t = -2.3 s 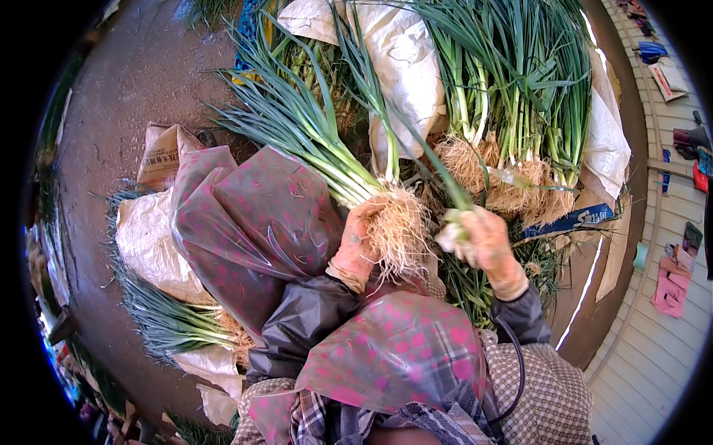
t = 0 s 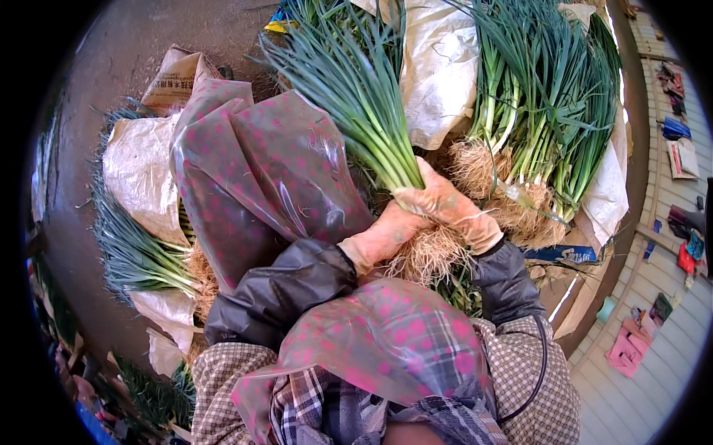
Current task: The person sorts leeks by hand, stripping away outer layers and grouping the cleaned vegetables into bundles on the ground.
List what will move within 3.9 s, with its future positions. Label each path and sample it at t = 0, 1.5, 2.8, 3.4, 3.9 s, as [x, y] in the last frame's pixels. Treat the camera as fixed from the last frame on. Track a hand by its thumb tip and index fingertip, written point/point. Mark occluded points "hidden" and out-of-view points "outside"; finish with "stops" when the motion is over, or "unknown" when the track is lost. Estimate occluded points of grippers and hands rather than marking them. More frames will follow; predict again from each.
large bunch of leeks: [368, 133] [373, 104] [235, 253] [244, 261] [230, 266]
left hand: [438, 221]/[442, 204] [431, 141]/[445, 143] [200, 403]/[200, 389] [193, 396]/[196, 386] [188, 398]/[189, 390]
right hand: [400, 192]/[401, 159] [421, 218]/[434, 185] [376, 135]/[369, 112] [465, 103]/[444, 111] [466, 111]/[462, 116]

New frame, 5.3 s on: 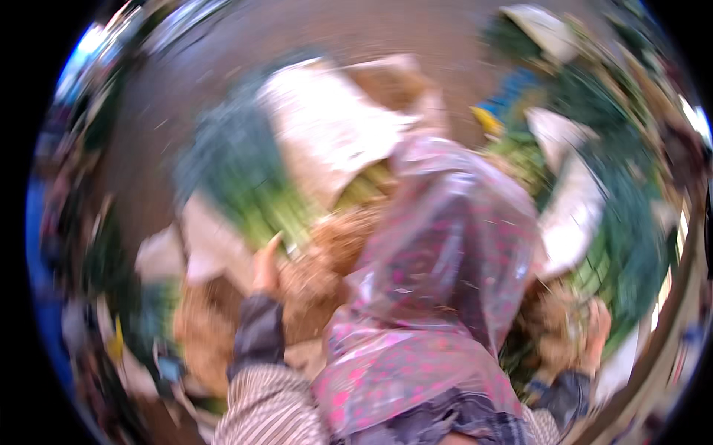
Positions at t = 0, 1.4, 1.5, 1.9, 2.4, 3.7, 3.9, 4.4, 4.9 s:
large bunch of leeks: [262, 200] hidden hidden hidden [289, 236] stops
small bunch of leeks: hidden hidden hidden hidden hidden [601, 301] [610, 296] [584, 306] [582, 303]
left hand: [271, 251]/[277, 247] [557, 275]/[554, 281] [554, 272]/[551, 277] [561, 280]/[551, 269] [557, 284]/[561, 268] [529, 344]/[529, 343] [544, 340]/[546, 335] [554, 347]/[567, 324] [542, 349]/[547, 344]
right hand: [593, 304]/[588, 302] [565, 342]/[571, 348] [546, 352]/[552, 357] [431, 375]/[431, 373] [549, 377]/[561, 378] [582, 321]/[583, 327] [601, 312]/[599, 322] [594, 317]/[589, 318] [585, 307]/[579, 312]

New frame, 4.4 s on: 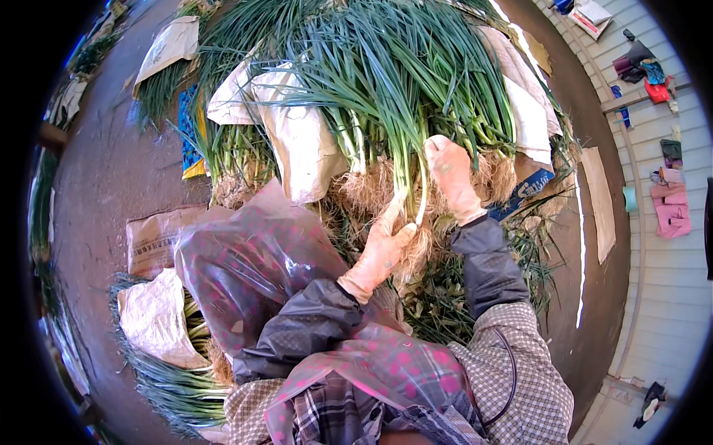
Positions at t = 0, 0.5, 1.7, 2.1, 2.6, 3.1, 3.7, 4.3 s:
small bunch of leeks: [405, 150] [392, 156] [347, 166] [359, 169] [346, 166] [373, 169] [363, 162] [355, 164]
left hand: [415, 224]/[405, 189] [404, 241]/[409, 228] [351, 235]/[344, 222] [355, 229]/[360, 219] [353, 230]/[352, 225] [391, 242]/[388, 223] [374, 229]/[372, 217] [355, 230]/[356, 214]
right hand: [432, 141]/[432, 146] [396, 157]/[404, 164] [406, 241]/[403, 240] [427, 242]/[437, 211] [384, 251]/[384, 244] [398, 149]/[402, 156] [358, 224]/[369, 179] [405, 185]/[399, 170]

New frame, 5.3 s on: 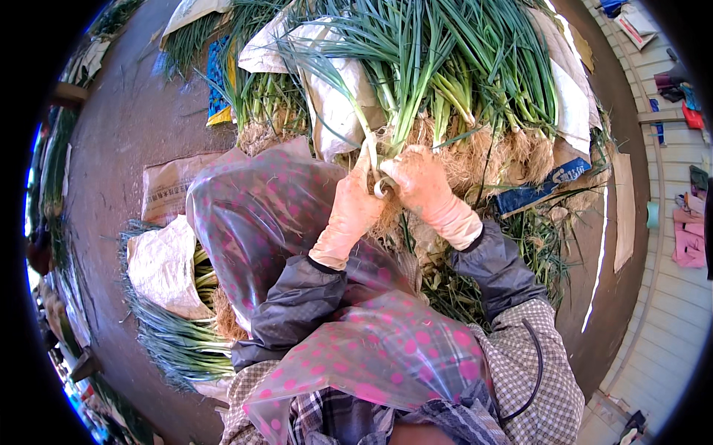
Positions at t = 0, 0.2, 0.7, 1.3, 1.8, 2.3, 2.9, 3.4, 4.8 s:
small bunch of leeks: [403, 111] [402, 112] [398, 116] [391, 119] [393, 129] [394, 126] [382, 153] [372, 149] [366, 145]
left hand: [383, 189]/[368, 142] [392, 189]/[377, 135] [384, 187]/[388, 165] [378, 193]/[378, 177] [389, 201]/[397, 187] [390, 200]/[398, 199] [401, 234]/[389, 230] [400, 230]/[389, 229] [402, 234]/[405, 221]
right hand: [384, 176]/[383, 164] [421, 187]/[413, 184] [506, 294]/[521, 293] [381, 192]/[382, 176] [504, 211]/[503, 206] [411, 173]/[398, 175] [396, 124]/[415, 86] [406, 29]/[409, 33] [476, 126]/[488, 107]

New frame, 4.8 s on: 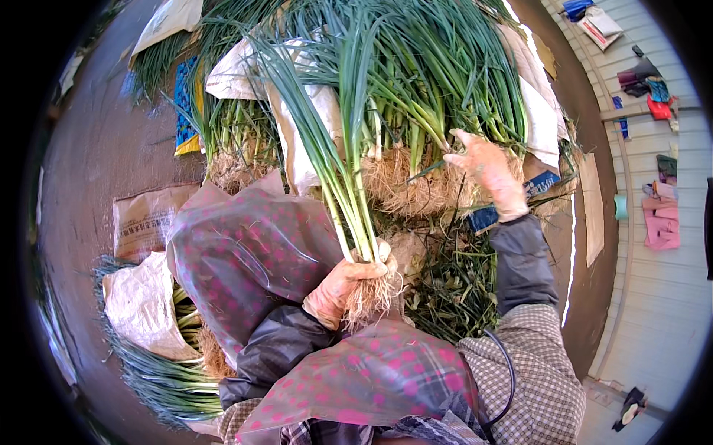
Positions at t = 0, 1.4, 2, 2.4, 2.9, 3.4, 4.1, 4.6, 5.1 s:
small bunch of leeks: [343, 184] [307, 170] [315, 192] [294, 194] [298, 199] [316, 201] [301, 183] [310, 196] [329, 195]
single thin leek: hidden hidden hidden hidden hidden [352, 176] [351, 174] [398, 176] [487, 217]
left hand: [386, 270]/[387, 256] [348, 208]/[359, 203] [372, 252]/[365, 237] [329, 237]/[342, 225] [330, 246]/[341, 238] [331, 258]/[351, 244] [321, 258]/[345, 224] [337, 241]/[358, 225] [370, 232]/[379, 235]
right hand: [447, 154]/[457, 133] [557, 196]/[548, 181] [355, 170]/[355, 184] [381, 212]/[376, 231] [339, 219]/[327, 210] [512, 272]/[501, 275] [418, 208]/[393, 216] [357, 238]/[350, 222] [445, 228]/[435, 233]

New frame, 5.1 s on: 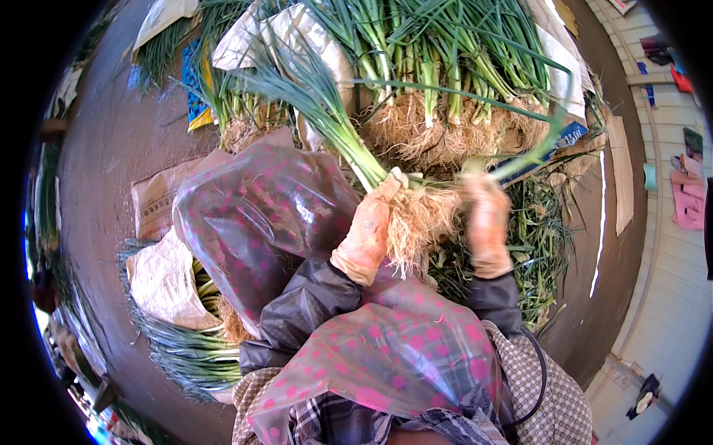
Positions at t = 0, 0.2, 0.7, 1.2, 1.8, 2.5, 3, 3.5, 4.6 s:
small bunch of leeks: [345, 139] [334, 130] [332, 138] [343, 136] [343, 152] [340, 153] [332, 144] [347, 159] [357, 167]
single thin leek: [518, 165] [594, 265] hidden hidden hidden hidden hidden hidden hidden
left hand: [390, 177]/[400, 180] [383, 172]/[390, 172] [379, 184]/[399, 182] [386, 183]/[397, 174] [395, 191]/[412, 186] [387, 189]/[402, 183] [365, 182]/[379, 171] [369, 215]/[383, 198] [406, 214]/[396, 203]
right hand: [474, 176]/[463, 181] [567, 248]/[570, 244] [409, 185]/[400, 185] [507, 111]/[515, 122] [438, 148]/[428, 160] [463, 131]/[471, 148] [596, 194]/[590, 179] [397, 98]/[393, 107] [409, 178]/[404, 190]

